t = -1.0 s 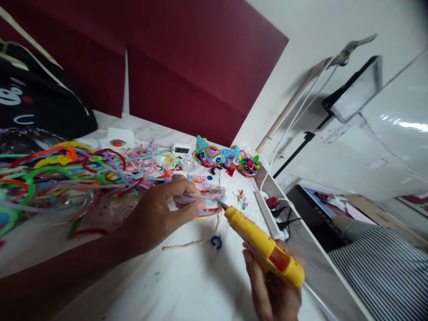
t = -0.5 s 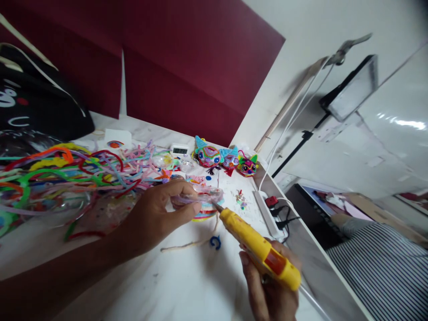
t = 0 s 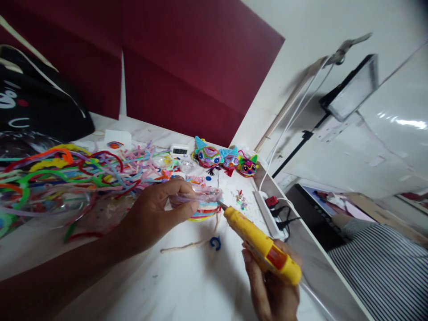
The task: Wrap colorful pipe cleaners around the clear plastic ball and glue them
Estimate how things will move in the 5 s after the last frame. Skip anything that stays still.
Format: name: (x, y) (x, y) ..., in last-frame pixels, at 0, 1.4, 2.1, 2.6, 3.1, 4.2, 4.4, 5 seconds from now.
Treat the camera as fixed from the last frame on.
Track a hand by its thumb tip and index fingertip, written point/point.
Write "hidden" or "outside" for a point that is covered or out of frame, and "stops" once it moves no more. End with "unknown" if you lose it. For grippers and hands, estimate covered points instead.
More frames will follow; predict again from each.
yellow hot glue gun: hidden hidden hidden hidden (200, 271) (215, 263) stops
clear plastic ball wrapped in pipe cleaners: (199, 202) (197, 201) (190, 187) (188, 182) (176, 175) (180, 179) (185, 184) (200, 175)
beige pipe cleaner: (198, 243) (198, 243) (198, 243) (198, 243) (198, 243) (185, 226) (204, 213) (215, 195)
left hand: (195, 203)/(190, 208) (194, 201)/(189, 208) (183, 181)/(179, 189) (181, 176)/(177, 181) (172, 170)/(168, 176) (181, 176)/(174, 182) (187, 177)/(180, 183) (204, 171)/(197, 174)

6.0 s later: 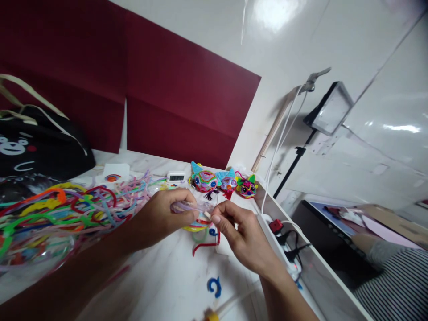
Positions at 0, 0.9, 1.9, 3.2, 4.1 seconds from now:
left hand: (195, 213)/(191, 216) (199, 216)/(195, 221) (201, 216)/(193, 224) (197, 210)/(190, 219) (196, 210)/(189, 218)
right hand: (213, 216)/(214, 227) (212, 221)/(214, 232) (212, 225)/(216, 236) (212, 220)/(215, 229) (212, 216)/(216, 225)

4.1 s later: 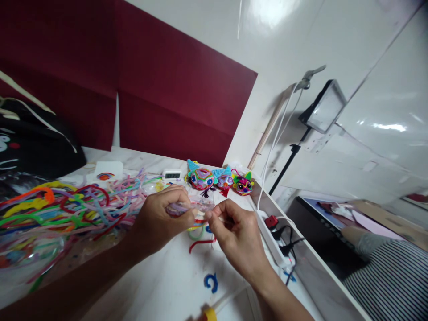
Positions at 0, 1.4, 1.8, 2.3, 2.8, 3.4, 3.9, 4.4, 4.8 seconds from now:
beige pipe cleaner: (201, 221) (201, 215) (202, 216) (203, 216) (204, 217) (203, 217) (204, 216) (207, 214) (207, 214)
left hand: (192, 208)/(185, 217) (189, 206)/(181, 213) (190, 206)/(182, 213) (190, 208)/(181, 216) (190, 209)/(179, 217) (189, 207)/(181, 215) (189, 207)/(181, 212) (194, 203)/(189, 211) (196, 201)/(193, 210)
right hand: (208, 214)/(212, 223) (207, 208)/(214, 217) (206, 209)/(215, 219) (206, 212)/(216, 219) (206, 214)/(220, 220) (208, 213)/(220, 216) (207, 214)/(209, 213) (210, 214)/(215, 214) (210, 211)/(214, 213)

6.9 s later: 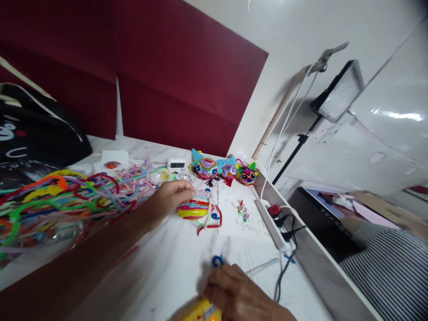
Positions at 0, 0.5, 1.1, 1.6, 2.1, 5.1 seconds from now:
yellow hot glue gun: (203, 312) (202, 315) (220, 289) (256, 235) (240, 226) hidden
clear plastic ball wrapped in pipe cleaners: (194, 202) (194, 199) (192, 193) (192, 194) (192, 193) (191, 190)
beige pipe cleaner: (208, 217) (205, 217) (194, 218) (197, 218) (196, 215) (194, 214)
left hand: (197, 194)/(196, 196) (196, 192)/(194, 195) (189, 184)/(190, 189) (189, 185)/(191, 189) (188, 185)/(189, 190) (188, 186)/(191, 193)
right hand: (208, 305)/(201, 295) (232, 313)/(229, 319) unknown

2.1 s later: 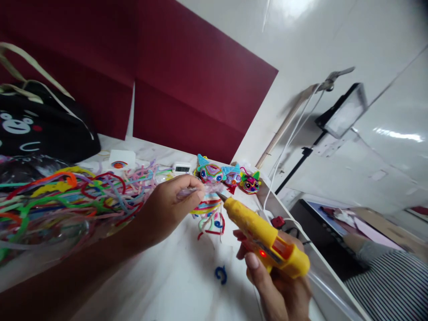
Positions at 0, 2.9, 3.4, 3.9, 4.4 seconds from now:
yellow hot glue gun: (266, 238) hidden (258, 248) (261, 246) (264, 243)

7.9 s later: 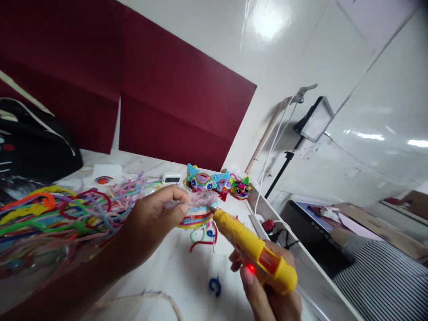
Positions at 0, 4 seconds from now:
right hand: (246, 268)/(249, 250) (249, 276)/(256, 252)

